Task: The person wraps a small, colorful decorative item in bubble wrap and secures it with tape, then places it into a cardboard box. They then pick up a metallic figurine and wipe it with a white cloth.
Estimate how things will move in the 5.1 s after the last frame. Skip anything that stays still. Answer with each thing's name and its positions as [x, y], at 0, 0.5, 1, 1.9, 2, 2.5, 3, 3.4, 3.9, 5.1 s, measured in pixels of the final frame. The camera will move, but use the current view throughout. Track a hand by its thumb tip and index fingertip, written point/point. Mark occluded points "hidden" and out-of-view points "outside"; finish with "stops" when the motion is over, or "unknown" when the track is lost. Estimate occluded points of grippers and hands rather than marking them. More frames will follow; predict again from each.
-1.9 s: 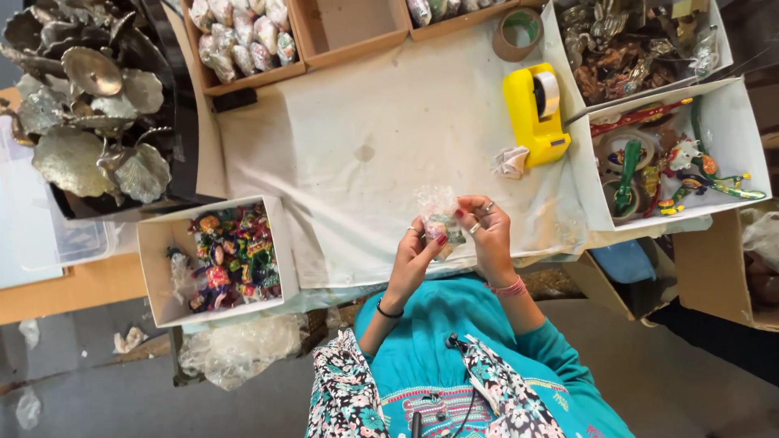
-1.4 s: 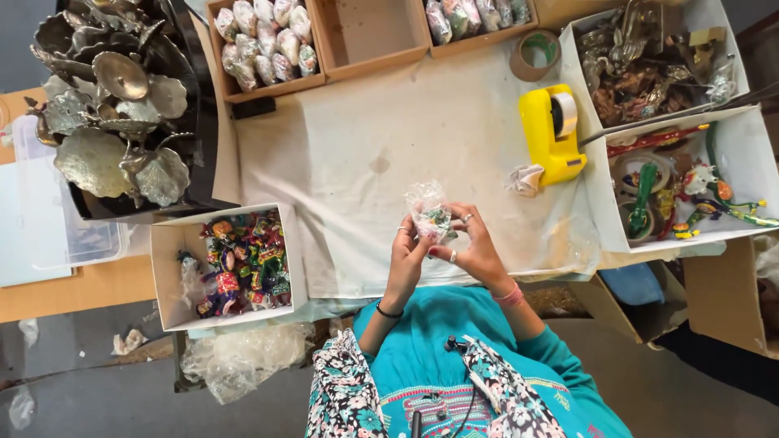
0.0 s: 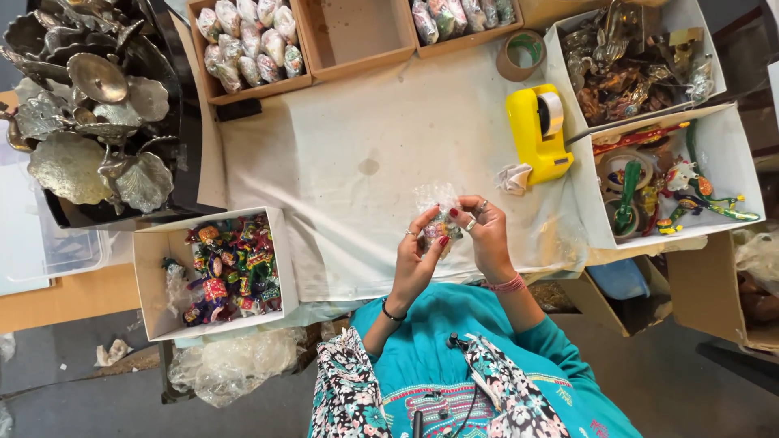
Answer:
small colorful figurine in bubble wrap: [437, 219] [436, 218] [433, 220] [426, 226] [425, 222] [424, 217] [417, 219] [416, 225] [421, 225] [415, 211]
left hand: [443, 239]/[436, 208] [443, 238]/[436, 208] [442, 239]/[433, 212] [441, 238]/[402, 200] [437, 236]/[407, 203] [430, 226]/[420, 203] [427, 225]/[398, 193] [422, 224]/[403, 194] [406, 212]/[399, 196] [398, 212]/[410, 202]
right hand: [457, 212]/[456, 201] [455, 213]/[462, 197] [456, 221]/[467, 213] [445, 223]/[441, 211] [443, 224]/[436, 210] [432, 210]/[433, 193] [427, 210]/[415, 202] [431, 213]/[419, 210] [418, 242]/[413, 214] [470, 205]/[491, 168]

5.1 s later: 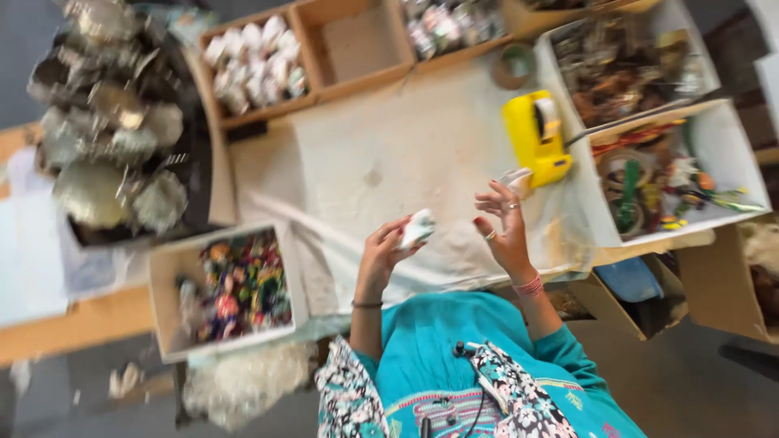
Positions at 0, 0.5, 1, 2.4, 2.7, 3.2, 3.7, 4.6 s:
strip of clear tape: hidden hidden hidden [555, 165] [558, 169] [554, 168] [503, 206] [431, 233]
left hand: [401, 230]/[413, 220] [389, 228]/[397, 217] [385, 231]/[391, 218] [402, 233]/[406, 219] [401, 233]/[406, 220] [408, 237]/[412, 223] [415, 239]/[412, 222] [432, 252]/[424, 232]
right hand: [471, 219]/[488, 183] [549, 149]/[557, 153] [559, 153]/[559, 151] [563, 165]/[578, 165] [560, 168]/[577, 167] [555, 170]/[568, 169] [506, 210]/[515, 202] [439, 238]/[448, 211]

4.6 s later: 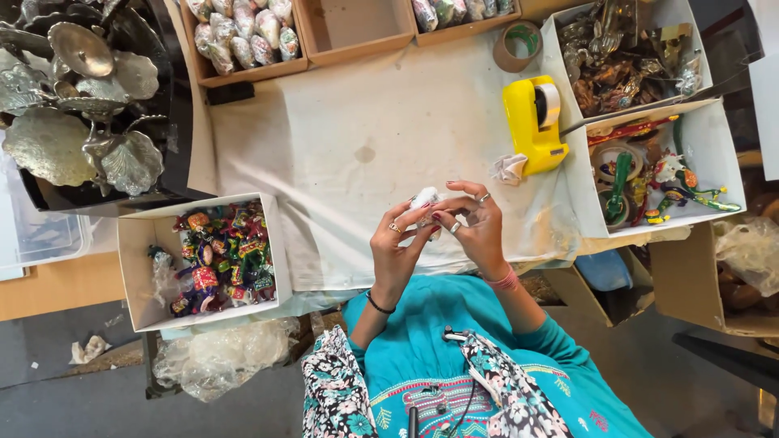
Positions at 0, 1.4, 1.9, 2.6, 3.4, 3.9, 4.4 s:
small colorful figurine in bubble wrap: [425, 207] [432, 213] [435, 213] [443, 215] [490, 197] [485, 190] [394, 142]
left hand: [432, 227]/[426, 206] [431, 233]/[424, 206] [435, 234]/[426, 206] [440, 235]/[431, 206] [436, 224]/[441, 212] [388, 262]/[376, 256] [341, 201]/[308, 185]
right hand: [439, 213]/[451, 185] [435, 213]/[426, 191] [441, 209]/[429, 195] [443, 219]/[433, 195] [504, 203]/[501, 192] [500, 196]/[498, 180] [404, 146]/[406, 121]

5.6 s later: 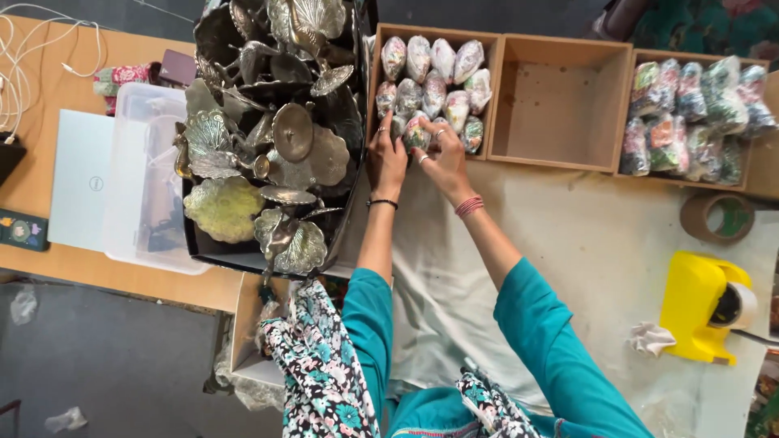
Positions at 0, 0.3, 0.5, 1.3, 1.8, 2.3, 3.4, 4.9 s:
small colorful figurine in bubble wrap: [417, 131] [419, 129] [413, 125] [478, 153] [474, 167] [396, 146] hidden [399, 121]
left hand: [397, 137]/[387, 110] [398, 136]/[389, 111] [395, 137]/[386, 111] [415, 146]/[396, 137] [407, 151]/[389, 136] [434, 178]/[409, 156] [412, 170]/[404, 152] [396, 135]/[391, 115]
right hand: [416, 151]/[420, 117] [416, 147]/[415, 116] [409, 144]/[408, 115] [485, 166]/[495, 144] [480, 179]/[487, 158] [402, 160]/[404, 127] [387, 137]/[383, 130] [413, 139]/[416, 117]

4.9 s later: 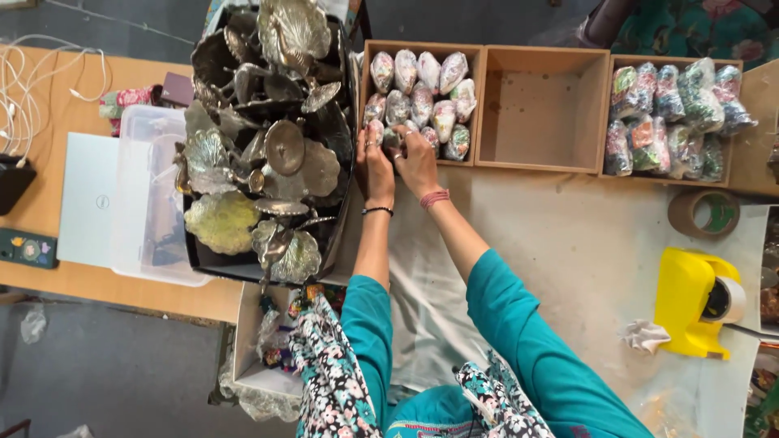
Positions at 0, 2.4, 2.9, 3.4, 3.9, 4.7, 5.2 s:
small colorful figurine in bubble wrap: [376, 131] [374, 187] stops
small white cloth: [644, 336] [644, 336] [644, 336] [644, 336] [644, 336] [644, 336] [597, 335]
small red and green painted figurine: hidden hidden hidden [337, 353] [402, 401] [578, 435] outside
left hand: [376, 146]/[371, 126] outside [350, 356]/[322, 344] [364, 350]/[345, 342] [398, 419]/[385, 389] [567, 437]/[582, 420] [561, 436]/[575, 419]
right hand: [391, 148]/[393, 127] outside outside outside/[548, 437] outside [668, 435]/[687, 429] [652, 409]/[654, 400]

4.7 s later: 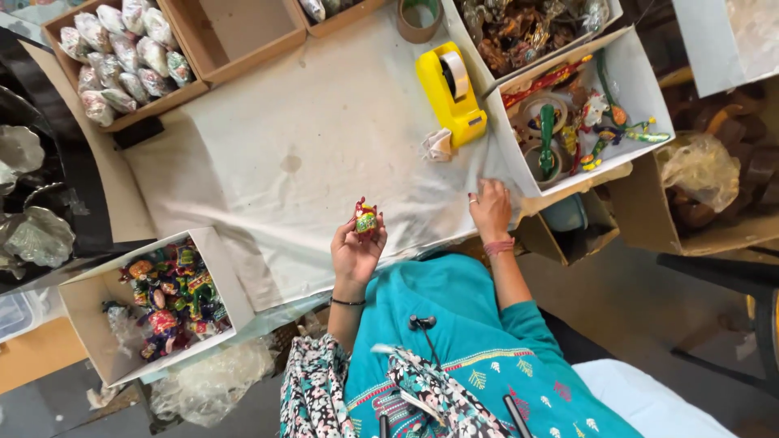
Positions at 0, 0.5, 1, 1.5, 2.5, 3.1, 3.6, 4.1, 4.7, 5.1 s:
small white cloth: [437, 145] [409, 167] [324, 208] [303, 230] [343, 226] [418, 107] [484, 2] [372, 160] [357, 164] [370, 149]
small red and green painted figurine: [365, 219] [356, 218] [308, 204] [294, 230] [186, 324] hidden hidden hidden hidden hidden
metallic animal figurine: [488, 7] [488, 7] [488, 7] [488, 7] [488, 7] outside outside [341, 154] [313, 203] [304, 209]
left hand: [351, 223]/[366, 208] [334, 220]/[342, 204] [301, 211]/[307, 190] [292, 234]/[296, 217] [190, 309]/[181, 319] unknown
right hand: [471, 194]/[479, 180] [414, 170]/[408, 163] [342, 251]/[325, 240] [309, 259]/[295, 256] [354, 229]/[341, 225] outside [484, 3]/[489, 17] [361, 160]/[364, 163] [368, 172]/[355, 154] [387, 158]/[386, 145]

